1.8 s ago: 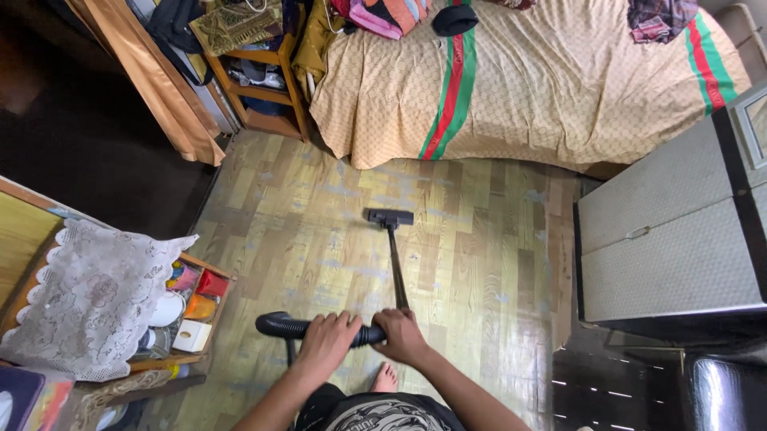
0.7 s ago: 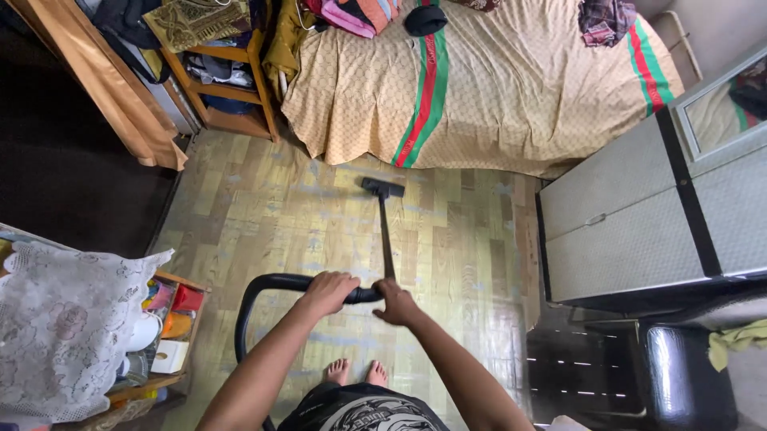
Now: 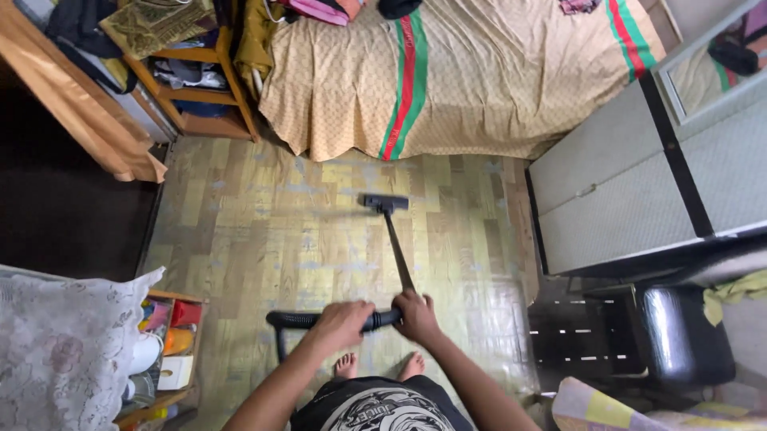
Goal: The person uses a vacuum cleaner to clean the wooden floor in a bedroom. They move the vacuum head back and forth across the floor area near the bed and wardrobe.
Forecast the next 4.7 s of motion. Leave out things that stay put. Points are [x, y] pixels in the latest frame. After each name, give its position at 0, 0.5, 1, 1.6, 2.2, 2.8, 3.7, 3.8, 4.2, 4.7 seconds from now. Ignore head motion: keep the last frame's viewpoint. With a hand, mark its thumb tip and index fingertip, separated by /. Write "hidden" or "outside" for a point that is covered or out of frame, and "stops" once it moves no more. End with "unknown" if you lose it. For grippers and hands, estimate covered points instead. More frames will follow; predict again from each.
black vacuum cleaner wand with hose and floor head: [398, 255] [424, 256] [455, 254] [473, 284] [455, 225] [479, 263] [475, 266] [469, 253] [479, 242] [513, 268]
left hand: [357, 339]/[371, 316] [392, 339]/[403, 329] [425, 328]/[434, 313] [449, 373]/[451, 349] [431, 290]/[432, 269] [454, 340]/[456, 318] [438, 335]/[444, 319] [430, 316]/[437, 301] [433, 292]/[445, 291] [477, 329]/[483, 314]
right hand: [394, 323]/[395, 309] [424, 326]/[425, 314] [453, 316]/[451, 306] [465, 356]/[468, 341] [447, 282]/[443, 267] [476, 326]/[471, 309] [470, 325]/[466, 306] [465, 315]/[465, 289] [484, 316]/[485, 285] [509, 330]/[504, 303]

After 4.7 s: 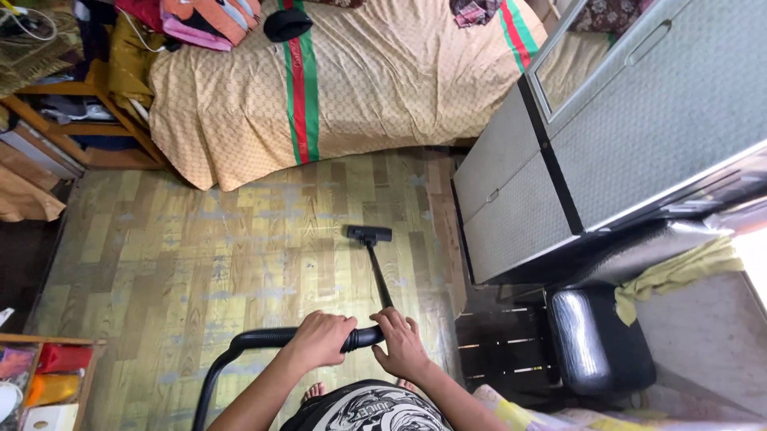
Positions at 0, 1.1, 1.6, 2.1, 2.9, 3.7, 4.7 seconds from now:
black vacuum cleaner wand with hose and floor head: [380, 281] [420, 274] [428, 276] [422, 246] [455, 272] [454, 281] [440, 280]
left hand: [337, 350]/[344, 333] [373, 341]/[376, 329] [394, 357]/[401, 343] [389, 313]/[392, 289] [389, 337]/[389, 323] [363, 350]/[368, 341] [345, 342]/[353, 330]
right hand: [377, 348]/[372, 319] [417, 345]/[412, 308] [420, 344]/[415, 330] [413, 303]/[411, 290] [447, 336]/[441, 319] [449, 349]/[450, 336] [441, 349]/[442, 337]

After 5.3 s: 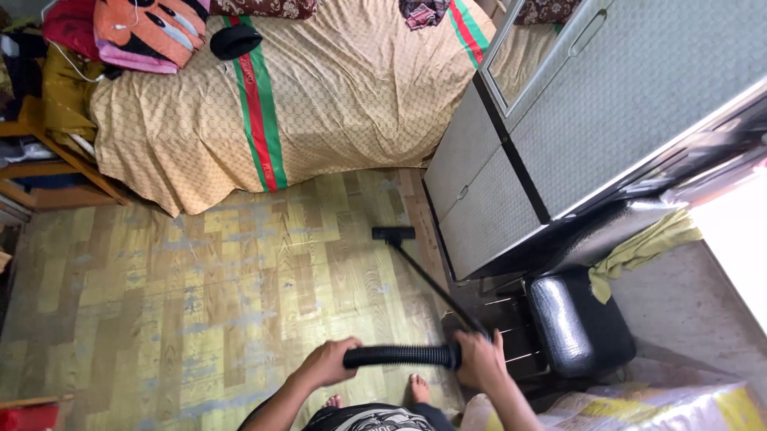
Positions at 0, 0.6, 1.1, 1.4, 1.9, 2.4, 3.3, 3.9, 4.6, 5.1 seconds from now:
black vacuum cleaner wand with hose and floor head: [439, 291] [441, 236] [473, 283] [453, 228] [479, 280] [455, 223] [421, 239] [401, 288] [379, 291] [372, 244]
left hand: [351, 371]/[362, 353] [372, 314]/[367, 299] [399, 386]/[398, 372] [393, 319]/[383, 304] [415, 399]/[406, 378] [398, 341]/[393, 329] [356, 351]/[346, 337] [302, 410]/[302, 392] [277, 427]/[282, 410] [296, 361]/[294, 347]
right hand: [465, 366]/[456, 345] [448, 297]/[445, 283] [487, 364]/[482, 347] [457, 289]/[453, 273] [494, 366]/[485, 344] [452, 281]/[451, 271] [428, 301]/[423, 286] [417, 355]/[409, 347] [402, 362]/[395, 359] [386, 310]/[383, 296]

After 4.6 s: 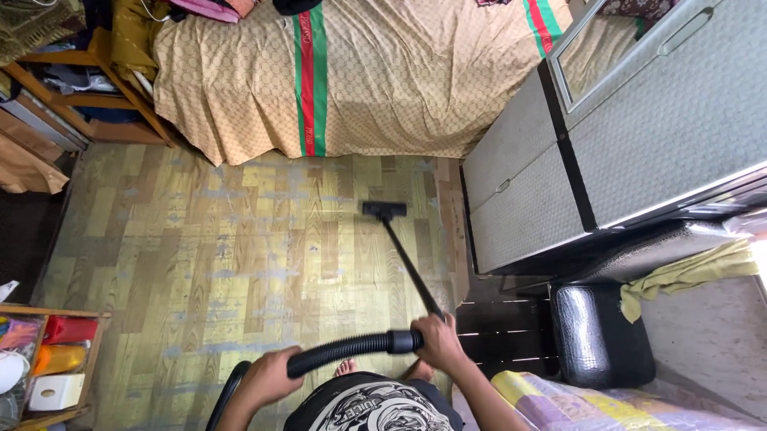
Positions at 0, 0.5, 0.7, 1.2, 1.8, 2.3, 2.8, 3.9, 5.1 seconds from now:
black vacuum cleaner wand with hose and floor head: [411, 271] [409, 223] [406, 235] [407, 260] [401, 262] [398, 229] [390, 278] [329, 260] [297, 222]
left hand: [299, 379]/[305, 364] [323, 322]/[321, 309] [318, 339]/[321, 329] [314, 368]/[319, 348] [299, 376]/[306, 358] [343, 292]/[342, 281] [323, 367]/[329, 340] [261, 340]/[260, 330] [243, 303]/[239, 290]
right hand: [422, 343]/[416, 338] [411, 290]/[410, 276] [410, 305]/[407, 295] [418, 326]/[410, 316] [417, 347]/[403, 337] [392, 279]/[388, 267] [387, 349]/[383, 334] [319, 324]/[315, 311] [295, 286]/[294, 271]

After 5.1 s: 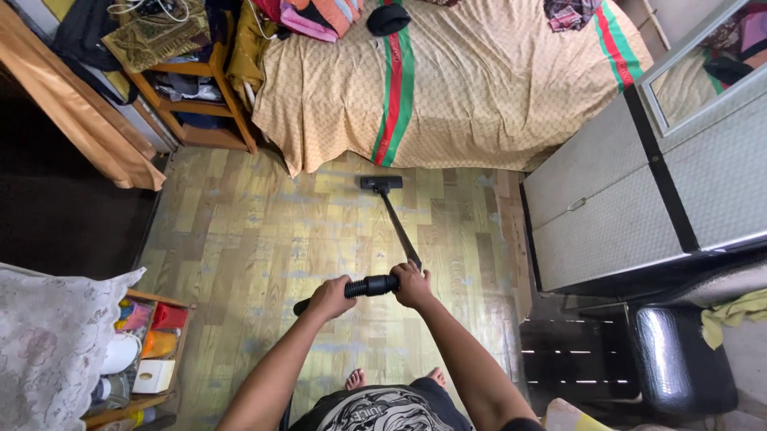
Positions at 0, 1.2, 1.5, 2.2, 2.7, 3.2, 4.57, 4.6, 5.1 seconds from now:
black vacuum cleaner wand with hose and floor head: [400, 231] [378, 249] [387, 281] [358, 252] [351, 252] [370, 267] [370, 365] [370, 361] [395, 311]
left hand: [355, 304]/[350, 291] [330, 327]/[322, 319] [318, 356]/[314, 337] [282, 334]/[282, 324] [272, 312]/[280, 270] [285, 353]/[289, 338] outside/[279, 429] outside/[280, 425] [324, 394]/[328, 380]
right hand: [392, 291]/[391, 277] [368, 317]/[365, 301] [382, 344]/[378, 331] [354, 325]/[350, 313] [336, 322]/[335, 304] [352, 350]/[355, 331] outside/[355, 429] outside/[354, 423] [388, 380]/[386, 371]

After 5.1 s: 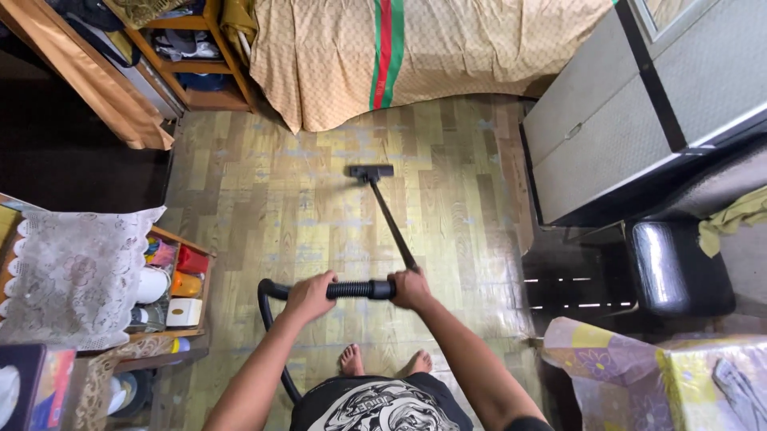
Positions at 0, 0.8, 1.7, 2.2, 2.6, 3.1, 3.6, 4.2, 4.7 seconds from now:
black vacuum cleaner wand with hose and floor head: [394, 229] [429, 221] [455, 215] [479, 256] [475, 195] [484, 239] [480, 210] [539, 240] [527, 197]
left hand: [332, 299]/[336, 287] [385, 280]/[386, 268] [402, 270]/[407, 260] [422, 331]/[427, 316] [429, 233]/[433, 233] [438, 307]/[445, 293] [432, 263]/[434, 253] [470, 296]/[469, 287] [450, 257]/[451, 251]
right hand: [392, 293]/[390, 287] [416, 280]/[414, 271] [436, 279]/[436, 264] [469, 328]/[465, 314] [461, 242]/[460, 232] [479, 312]/[476, 297] [466, 269]/[466, 260] [552, 313]/[547, 304] [518, 254]/[512, 252]

